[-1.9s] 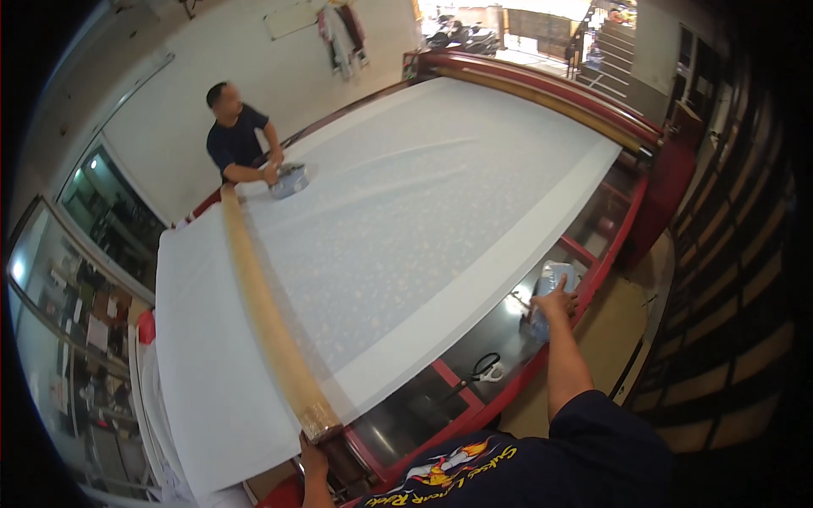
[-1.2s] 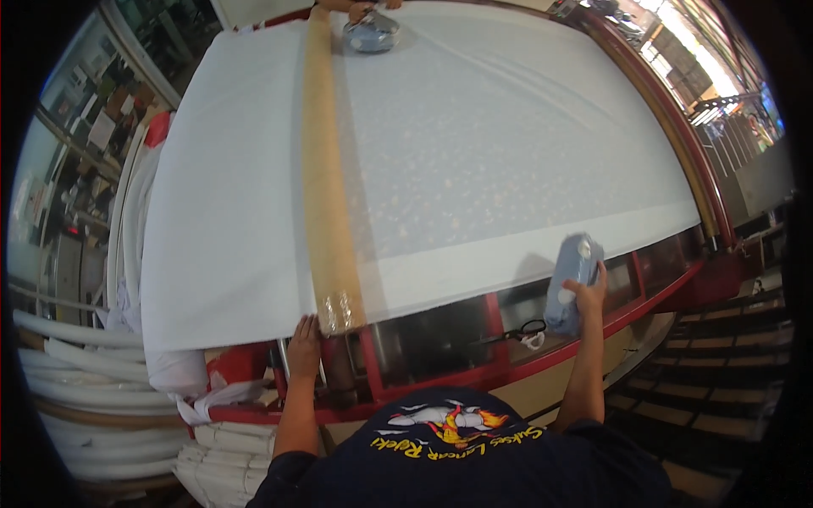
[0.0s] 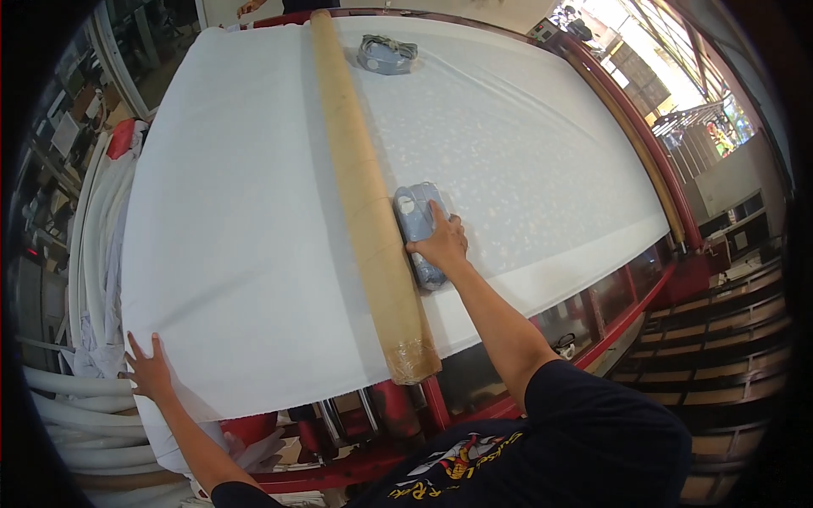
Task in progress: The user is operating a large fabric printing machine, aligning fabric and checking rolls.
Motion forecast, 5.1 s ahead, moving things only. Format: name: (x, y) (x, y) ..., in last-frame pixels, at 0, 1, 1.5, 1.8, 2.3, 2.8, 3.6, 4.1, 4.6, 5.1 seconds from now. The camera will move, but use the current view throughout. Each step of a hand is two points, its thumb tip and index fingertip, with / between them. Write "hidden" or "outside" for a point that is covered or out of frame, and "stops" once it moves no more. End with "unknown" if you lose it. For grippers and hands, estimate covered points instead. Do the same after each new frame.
right hand: (411, 249)/(436, 203) (497, 275)/(526, 241) (554, 415)/(570, 401) (549, 466)/(551, 464) (560, 443)/(562, 440) (645, 320)/(651, 312) (616, 266)/(619, 252) (618, 266)/(619, 254) (636, 259)/(636, 243) (641, 256)/(642, 242)

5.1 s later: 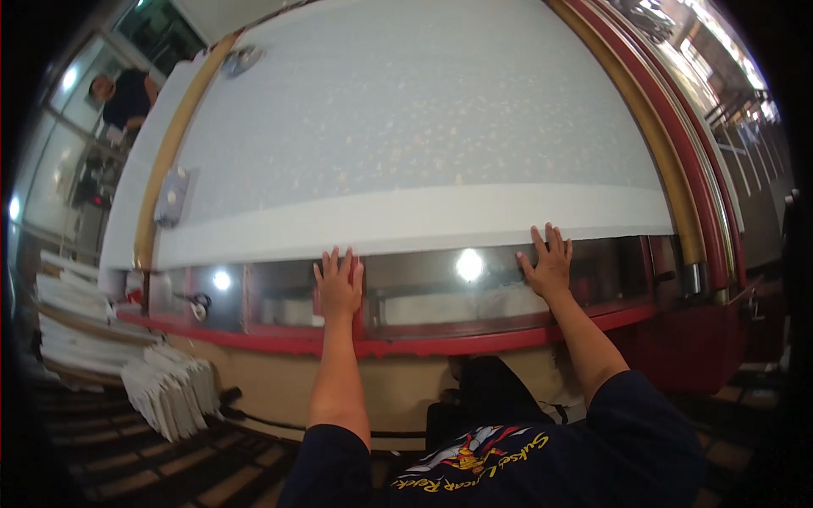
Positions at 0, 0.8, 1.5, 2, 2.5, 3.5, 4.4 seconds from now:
loosely rolled patterned transfer paper: hidden hidden (385, 260) (389, 257) (474, 226) (498, 231) (492, 244)
left hand: (360, 267)/(349, 249) (369, 294)/(343, 270) (352, 290)/(333, 271) (342, 279)/(324, 259) (325, 274)/(320, 258) (351, 284)/(332, 265) unknown
right hand: (521, 257)/(535, 229) (446, 404)/(438, 402) (427, 267)/(420, 250) (370, 251)/(368, 237) (508, 230)/(504, 213) (513, 242)/(505, 233) (472, 236)/(475, 226)

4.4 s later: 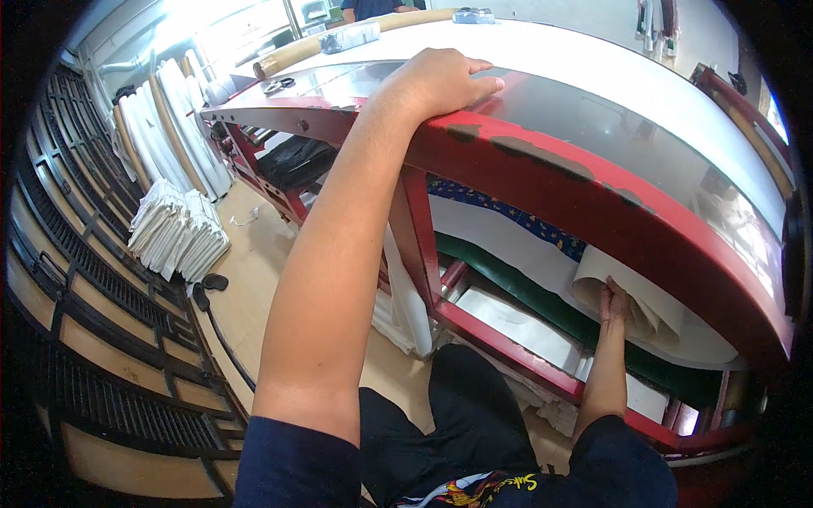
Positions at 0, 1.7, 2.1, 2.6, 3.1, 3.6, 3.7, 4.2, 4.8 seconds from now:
loosely rolled patterned transfer paper: (629, 297) (570, 237) (570, 246) (593, 255) (567, 229) (565, 237) (573, 240) (565, 261) (566, 253)
right hand: (608, 278)/(615, 270) (535, 223)/(540, 218) (515, 302)/(520, 279) (607, 332)/(647, 309) (611, 213)/(618, 185) (591, 289)/(605, 257) (587, 301)/(602, 272) (551, 299)/(559, 265) (548, 320)/(561, 288)

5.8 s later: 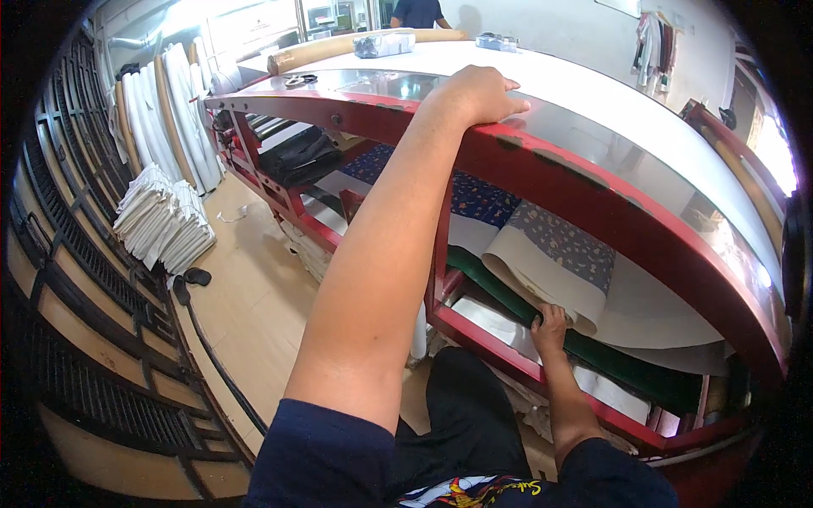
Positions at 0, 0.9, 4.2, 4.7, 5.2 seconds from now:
loosely rolled patterned transfer paper: (551, 267) (539, 254) (597, 282) (594, 277) (586, 278)
right hand: (538, 319)/(541, 309) (530, 309)/(541, 287) (598, 310)/(596, 287) (578, 306)/(575, 285) (558, 328)/(563, 305)

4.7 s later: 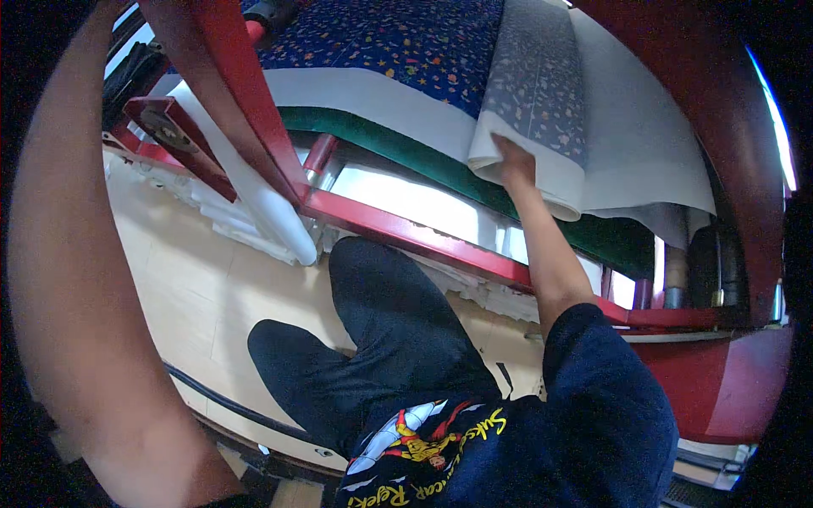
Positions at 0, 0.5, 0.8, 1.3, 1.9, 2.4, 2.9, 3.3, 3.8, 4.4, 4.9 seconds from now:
right hand: (501, 156)/(494, 131) (480, 184)/(481, 157) (455, 233)/(459, 244) (436, 349)/(437, 338) (717, 141)/(714, 125) (711, 142)/(711, 138) (704, 144)/(707, 139) unknown

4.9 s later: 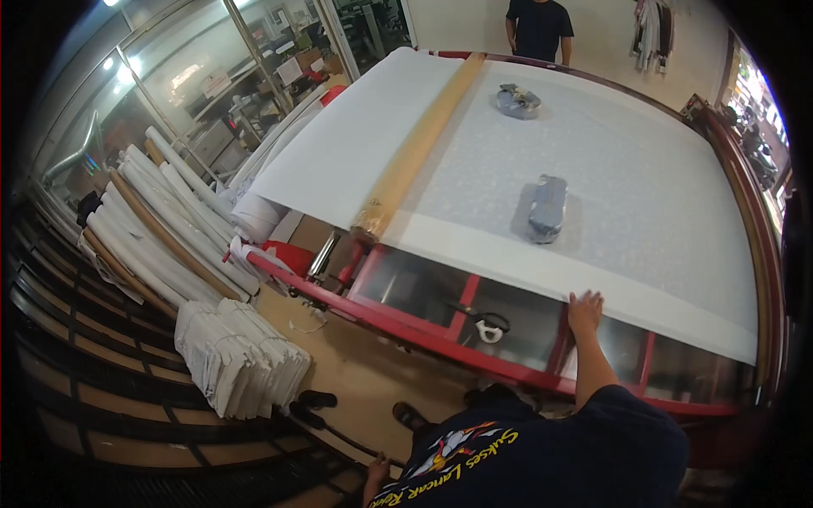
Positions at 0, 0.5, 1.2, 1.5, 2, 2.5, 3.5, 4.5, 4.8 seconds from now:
blue-grey wrapped weight block: (547, 208) (547, 208) (547, 208) (547, 208) (554, 211) (508, 184) (457, 155) stops
left hand: (394, 457)/(384, 449) (324, 422)/(319, 414) (353, 287)/(358, 279) (390, 275)/(396, 258) (415, 281)/(419, 264) (412, 282)/(417, 264) (402, 279)/(409, 262) (403, 271)/(409, 259) (408, 262)/(409, 249)
right hand: (571, 298)/(591, 292) (499, 294)/(520, 284) (498, 302)/(524, 296) (503, 324)/(530, 319) (558, 224)/(594, 216) (494, 186)/(532, 191) (579, 307)/(601, 303) (553, 324)/(576, 318) (481, 445)/(510, 442)

